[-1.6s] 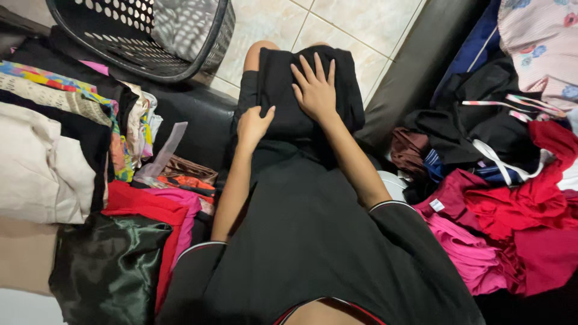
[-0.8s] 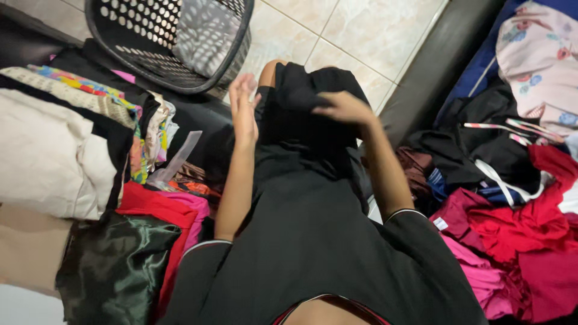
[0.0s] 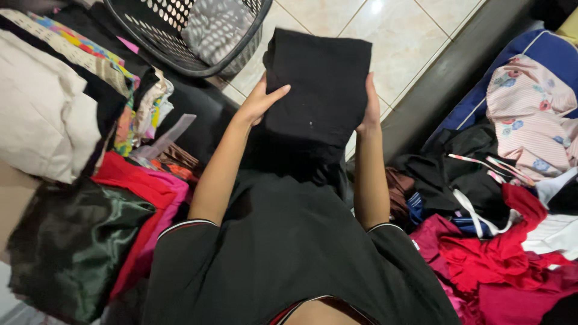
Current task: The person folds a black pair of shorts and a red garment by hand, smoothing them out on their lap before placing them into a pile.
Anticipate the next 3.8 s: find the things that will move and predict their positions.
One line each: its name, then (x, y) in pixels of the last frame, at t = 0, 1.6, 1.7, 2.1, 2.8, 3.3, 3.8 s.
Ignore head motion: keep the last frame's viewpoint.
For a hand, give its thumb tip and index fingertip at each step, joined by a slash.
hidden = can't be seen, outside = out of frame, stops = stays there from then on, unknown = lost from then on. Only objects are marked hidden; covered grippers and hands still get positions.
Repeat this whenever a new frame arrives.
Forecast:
black shorts: (316, 90) outside outside outside stops
left hand: (288, 88)/(280, 65) outside outside outside outside (225, 171)/(231, 159) (395, 304)/(412, 310)

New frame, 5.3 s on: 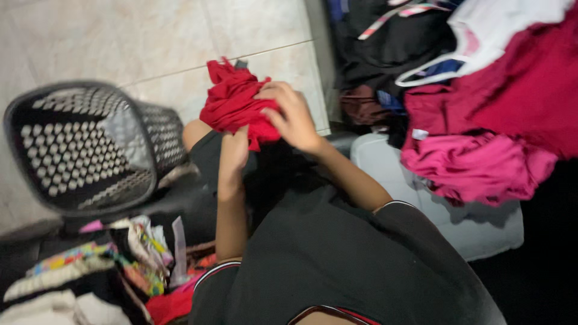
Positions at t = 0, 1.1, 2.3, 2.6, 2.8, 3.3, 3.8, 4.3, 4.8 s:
red long-sleeved garment: (239, 104) (252, 131) (246, 134) (245, 135) (241, 135) (251, 134) (239, 101) (233, 106) (240, 113)
left hand: (249, 126)/(245, 114) (256, 167)/(252, 158) (216, 155)/(222, 154) (214, 158)/(229, 154) (219, 155)/(228, 148) (276, 160)/(272, 151) (252, 139)/(243, 127) (241, 121)/(222, 108) (256, 136)/(253, 129)
right hand: (261, 116)/(259, 96) (250, 155)/(252, 148) (240, 149)/(238, 145) (246, 132)/(244, 130) (245, 133)/(242, 130) (245, 126)/(238, 114) (208, 82)/(204, 68) (200, 105)/(197, 93) (198, 102)/(197, 91)

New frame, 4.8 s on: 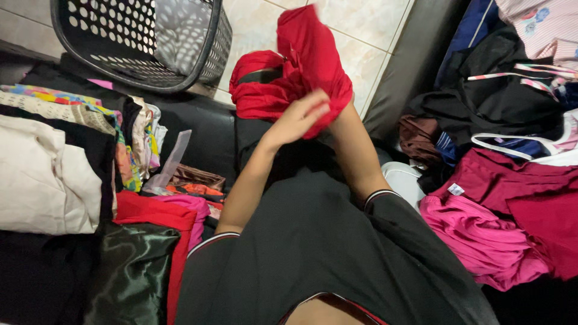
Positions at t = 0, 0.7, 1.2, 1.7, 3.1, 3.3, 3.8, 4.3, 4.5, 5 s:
red long-sleeved garment: (300, 74) (303, 75) (285, 92) (316, 87) (285, 82) (277, 83) stops
left hand: (328, 107)/(329, 99) (325, 119)/(326, 112) (217, 41)/(215, 38) (182, 67)/(179, 71) (270, 110)/(264, 82) (308, 111)/(307, 90) (302, 123)/(302, 114) (297, 127)/(299, 123) (293, 124)/(296, 124) (243, 112)/(245, 112)
right hand: (287, 40)/(291, 28) (285, 45)/(290, 37) (308, 104)/(312, 97) (516, 102)/(522, 103) (360, 106)/(355, 90) (331, 112)/(324, 105) (338, 105)/(343, 102) (323, 111)/(319, 103) (320, 111)/(310, 106) (302, 92)/(316, 69)

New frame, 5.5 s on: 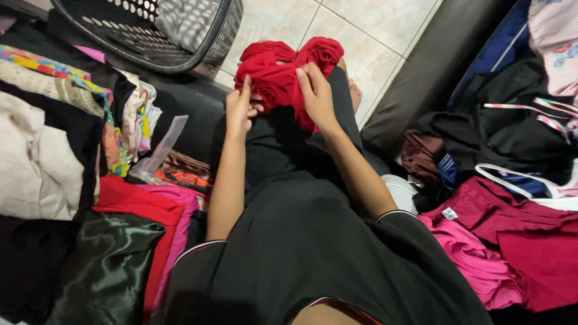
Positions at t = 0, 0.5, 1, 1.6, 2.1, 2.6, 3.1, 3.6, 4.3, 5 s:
red long-sleeved garment: (284, 76) (305, 79) (295, 78) (313, 78) (315, 76) (315, 69) (316, 68) (320, 64) (291, 88) (262, 69)
left hand: (248, 78)/(255, 90) (247, 86)/(247, 82) (285, 106)/(285, 73) (296, 122)/(302, 104) (288, 91)/(297, 71) (309, 115)/(319, 94) (314, 112)/(313, 83) (302, 114)/(315, 92) (246, 72)/(243, 51) (213, 76)/(226, 65)
right hand: (297, 72)/(298, 78) (373, 75)/(361, 82) (313, 107)/(309, 102) (294, 63)/(289, 58) (294, 53)/(291, 48) (297, 55)/(295, 50) (298, 57)/(296, 52) (300, 57)/(299, 51) (283, 92)/(283, 85) (282, 79)/(287, 53)

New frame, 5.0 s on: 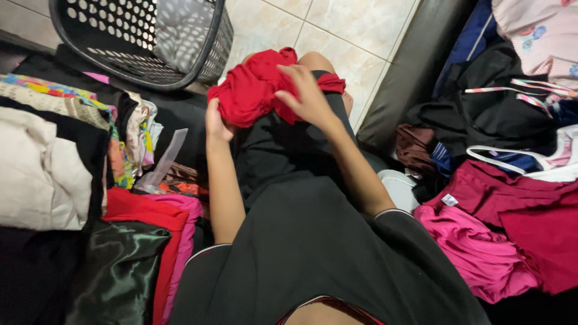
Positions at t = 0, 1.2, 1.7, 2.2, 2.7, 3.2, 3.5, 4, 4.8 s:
red long-sleeved garment: (262, 86) (275, 76) (296, 71) (280, 72) (324, 96) (306, 73) (313, 54) (290, 56) (276, 52)
left hand: (218, 97)/(229, 86) (247, 81)/(251, 74) (261, 98)/(245, 72) (249, 60)/(252, 42) (347, 138)/(355, 124) (280, 64)/(274, 56) (213, 42)/(213, 31) (172, 50)/(186, 33) (249, 55)/(214, 30)
right hand: (281, 92)/(283, 68) (284, 68)/(285, 52) (346, 16)/(333, 19) (301, 67)/(299, 65) (298, 80)/(294, 75) (312, 72)/(304, 65) (429, 47)/(416, 23) (376, 58)/(375, 40) (307, 42)/(308, 26)

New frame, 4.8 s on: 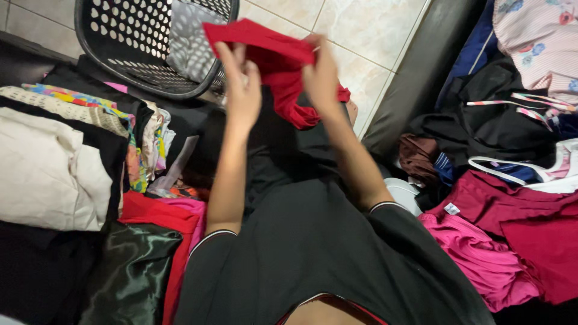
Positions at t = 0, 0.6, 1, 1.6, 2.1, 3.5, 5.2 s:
red long-sleeved garment: (278, 65) (302, 42) (303, 25) (282, 33) (285, 14) (295, 19) (301, 13)
left hand: (252, 68)/(220, 45) (254, 62)/(257, 57) (248, 34)/(274, 19) outside outside outside unknown
right hand: (308, 55)/(309, 41) outside unknown

